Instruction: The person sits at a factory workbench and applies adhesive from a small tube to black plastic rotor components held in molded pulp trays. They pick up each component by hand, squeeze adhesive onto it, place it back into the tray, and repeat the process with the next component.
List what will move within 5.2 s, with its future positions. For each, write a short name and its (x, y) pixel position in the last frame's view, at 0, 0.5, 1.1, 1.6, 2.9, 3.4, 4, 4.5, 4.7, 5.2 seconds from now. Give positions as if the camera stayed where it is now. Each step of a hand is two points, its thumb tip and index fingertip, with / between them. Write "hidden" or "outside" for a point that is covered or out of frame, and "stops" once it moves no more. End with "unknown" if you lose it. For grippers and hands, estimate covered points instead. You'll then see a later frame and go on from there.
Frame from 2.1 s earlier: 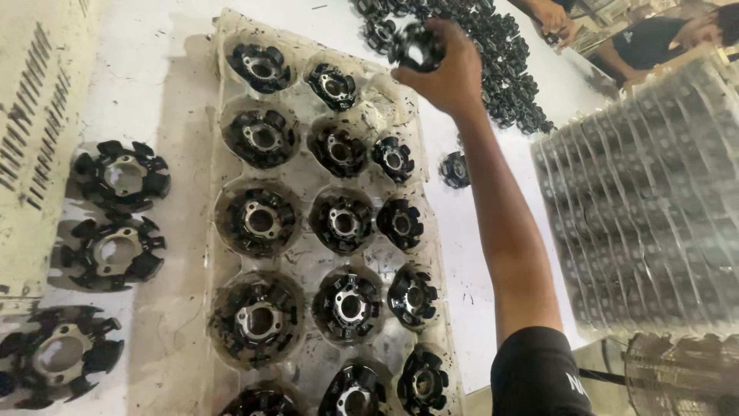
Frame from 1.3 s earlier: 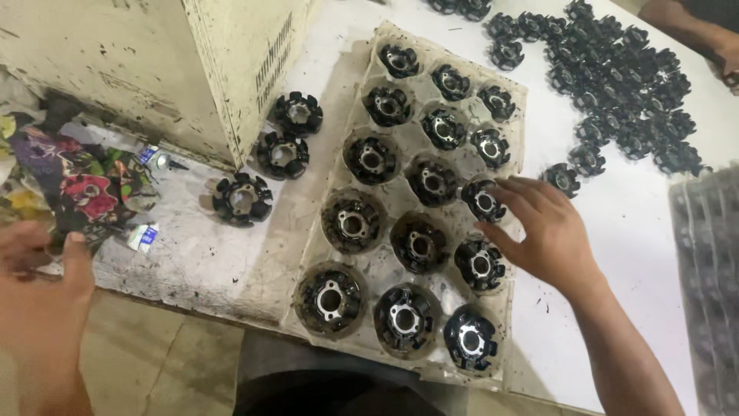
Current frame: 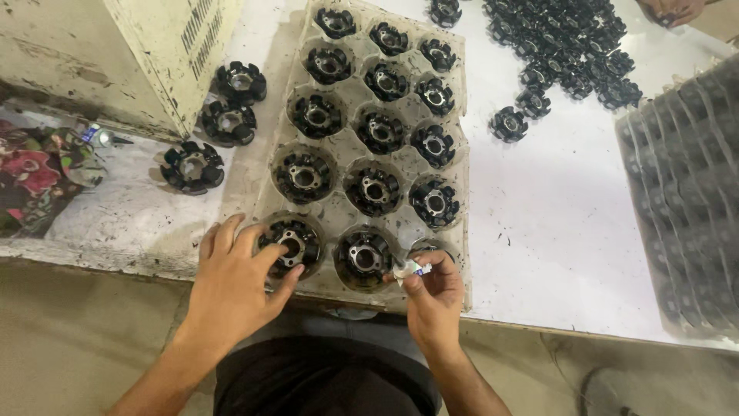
small adhesive tube: (410, 270) (395, 271) (358, 275) (357, 318) (355, 322) (363, 321) (365, 322) (371, 325) (390, 316) (413, 283)
black rotor component: (290, 245) (295, 253) (272, 247) (310, 291) (303, 287) (309, 289) (314, 288) (292, 280) (275, 242) (286, 212)
left hand: (297, 272)/(280, 250) (310, 287)/(291, 265) (228, 249)/(268, 208) (286, 298)/(322, 267) (292, 291)/(316, 261) (276, 281)/(309, 253) (281, 277)/(315, 260) (246, 265)/(291, 250) (250, 214)/(262, 204) (312, 209)/(308, 177)
right hand: (411, 277)/(419, 266) (395, 280)/(411, 272) (364, 281)/(365, 270) (372, 328)/(376, 323) (362, 326)/(372, 333) (366, 323)/(379, 332) (370, 327)/(378, 333) (369, 335)/(385, 334) (382, 328)/(405, 322) (415, 294)/(426, 298)

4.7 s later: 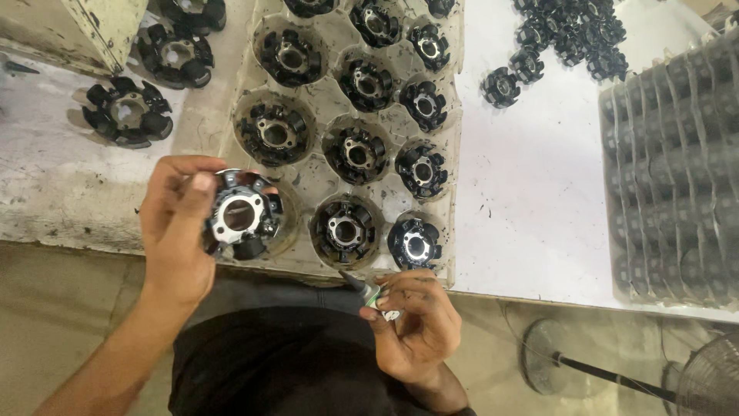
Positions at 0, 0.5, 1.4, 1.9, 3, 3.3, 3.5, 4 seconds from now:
small adhesive tube: (374, 296) (398, 258) (359, 247) (430, 204) (424, 225) (404, 250) (397, 255) (390, 252)
black rotor component: (240, 215) (260, 185) stops
black rotor component: (274, 133) (277, 131) (290, 116) (282, 108) (326, 149) (340, 173) (352, 179) (364, 196)
left hand: (207, 174)/(221, 162) (283, 168)/(278, 130) (298, 126)/(279, 109) (307, 150)/(276, 108) (293, 169)/(326, 103) (325, 175)/(359, 144) (340, 192)/(368, 160) (359, 207)/(383, 178)
right hand: (362, 304)/(388, 299) (397, 267)/(409, 272) (351, 244)/(366, 245) (418, 214)/(440, 211) (418, 238)/(440, 232) (401, 254)/(419, 256) (399, 257)/(415, 260) (386, 250)/(403, 258)

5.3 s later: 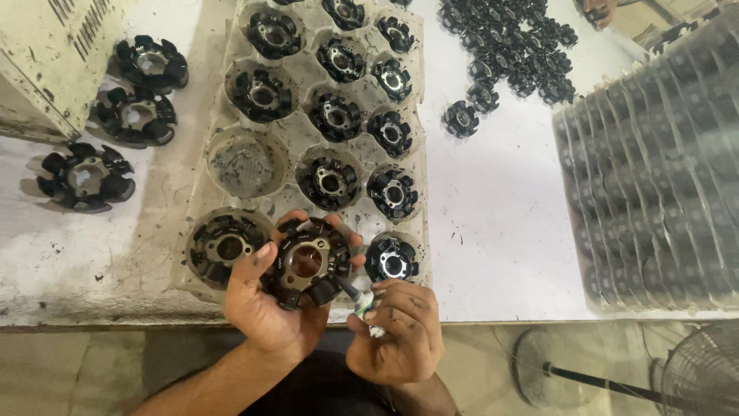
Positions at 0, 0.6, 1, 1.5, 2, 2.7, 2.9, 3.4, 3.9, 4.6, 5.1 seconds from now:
small adhesive tube: (365, 305) (363, 304) (369, 293) (387, 269) (364, 258) (348, 262) (380, 262) (417, 251) (431, 284) (360, 334) (358, 336)
black rotor component: (306, 261) (306, 261) (282, 233) (270, 171) (244, 160) stops
black rotor component: (330, 181) (330, 181) (330, 181) (330, 181) (330, 181) (330, 181) (330, 181) (329, 175) (332, 249) (313, 283) (317, 287)
left hand: (264, 248)/(302, 220) (266, 241)/(301, 223) (228, 210)/(277, 198) (288, 141)/(291, 130) (356, 269)/(350, 256) (330, 253)/(331, 246) (342, 257)/(350, 236) (343, 201)/(319, 181) (342, 291)/(324, 215) (307, 303)/(334, 260) (319, 298)/(344, 260)
right hand: (356, 301)/(378, 311) (352, 304)/(376, 308) (364, 300)/(386, 298) (396, 279)/(399, 265) (373, 256)/(368, 235) (351, 266)/(362, 256) (392, 269)/(396, 264) (413, 255)/(420, 233) (418, 285)/(428, 263) (340, 331)/(348, 324) (336, 332)/(348, 330)

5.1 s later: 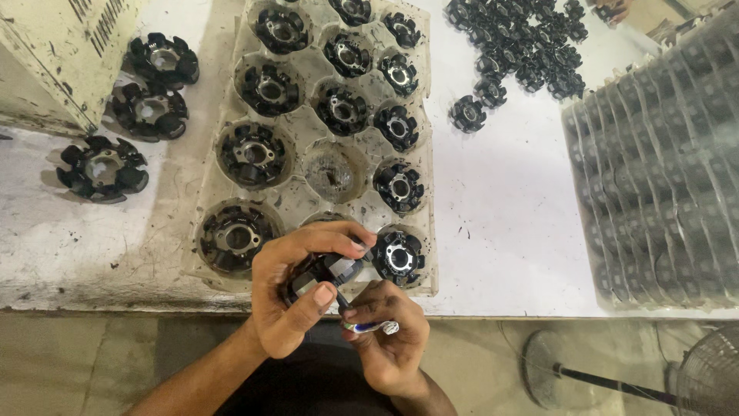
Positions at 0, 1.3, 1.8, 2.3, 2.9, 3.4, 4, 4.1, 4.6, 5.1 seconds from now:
small adhesive tube: (365, 326) (387, 281) (384, 283) (416, 258) (425, 255) (420, 265) (446, 278) (476, 297) (468, 292) (422, 277)
black rotor component: (324, 275) (331, 234) (331, 236) (341, 158) (339, 169) stops
black rotor component: (345, 249) (345, 249) (345, 249) (345, 249) (345, 249) (345, 249) (345, 249) (345, 249) (345, 249) (342, 271)
left hand: (326, 286)/(350, 249) (289, 205)/(338, 202) (293, 208)/(341, 205) (346, 125)/(351, 125) (337, 278)/(331, 248) (319, 249)/(316, 228) (365, 226)/(361, 214) (465, 206)/(450, 189) (332, 269)/(323, 246) (352, 318)/(339, 271)
right hand: (343, 322)/(354, 320) (367, 281)/(377, 275) (364, 290)/(372, 281) (411, 262)/(407, 252) (412, 260)/(414, 245) (407, 270)/(408, 255) (437, 282)/(436, 267) (470, 301)/(469, 286) (457, 298)/(457, 279) (409, 285)/(410, 271)

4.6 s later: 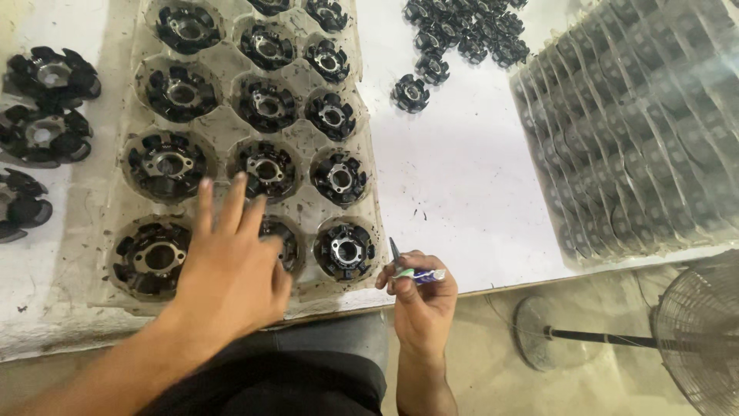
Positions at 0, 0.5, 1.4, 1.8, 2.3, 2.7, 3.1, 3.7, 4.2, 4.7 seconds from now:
small adhesive tube: (416, 275) (366, 267) (332, 288) (335, 290) (336, 299) (349, 292) (349, 294) (350, 285) (411, 277) (438, 282)
black rotor component: (275, 247) (260, 275) (257, 243) (260, 242) (257, 241) (263, 244) (269, 247) (249, 234) (284, 256) (268, 249)
black rotor component: (345, 251) (345, 251) (345, 251) (345, 251) (345, 251) (345, 251) (345, 251) (345, 251) (345, 251) (352, 265)
left hand: (275, 273)/(265, 251) (282, 323)/(265, 275) (248, 249)/(289, 211) (256, 242)/(294, 210) (223, 227)/(272, 200) (213, 216)/(273, 201) (226, 219)/(282, 208) (198, 212)/(250, 194) (283, 239)/(295, 218) (369, 292)/(349, 261)
right hand: (404, 283)/(404, 264) (353, 278)/(354, 263) (315, 294)/(317, 287) (315, 294)/(319, 292) (314, 298)/(319, 296) (333, 288)/(336, 284) (329, 289)/(332, 290) (338, 290)/(337, 281) (400, 281)/(398, 266) (424, 287)/(426, 268)

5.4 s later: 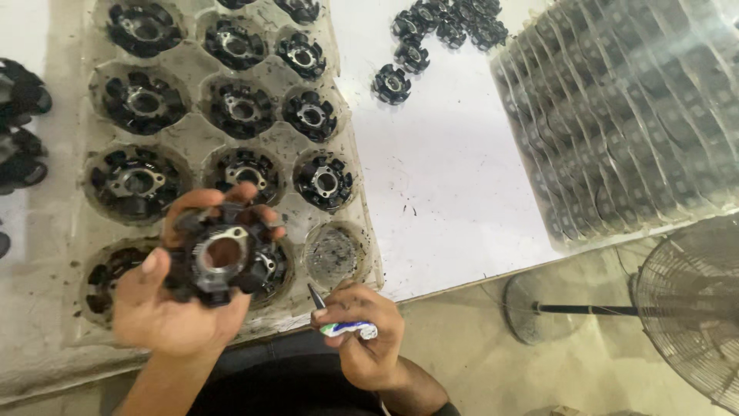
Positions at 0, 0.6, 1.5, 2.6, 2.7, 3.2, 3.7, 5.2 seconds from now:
small adhesive tube: (343, 328) (334, 308) (346, 340) (361, 325) (358, 326) (468, 304) (444, 290) (345, 319)
black rotor component: (223, 251) (236, 284) (235, 298) (261, 288) (262, 288) (338, 239) (337, 255) (337, 255)
black rotor component: (323, 180) (323, 180) (323, 180) (323, 180) (323, 180) (323, 180) (335, 179) (267, 286)
left hand: (163, 251)/(223, 201) (257, 292)/(288, 246) (235, 286)/(285, 247) (223, 249)/(280, 235) (223, 246)/(282, 233) (341, 208)/(348, 210) (360, 203)/(319, 180) (231, 299)/(301, 247)
right hand: (338, 318)/(325, 312) (315, 312)/(311, 315) (330, 335)/(322, 339) (335, 318)/(335, 330) (334, 318)/(333, 329) (459, 305)/(448, 291) (438, 292)/(429, 279) (326, 314)/(318, 319)

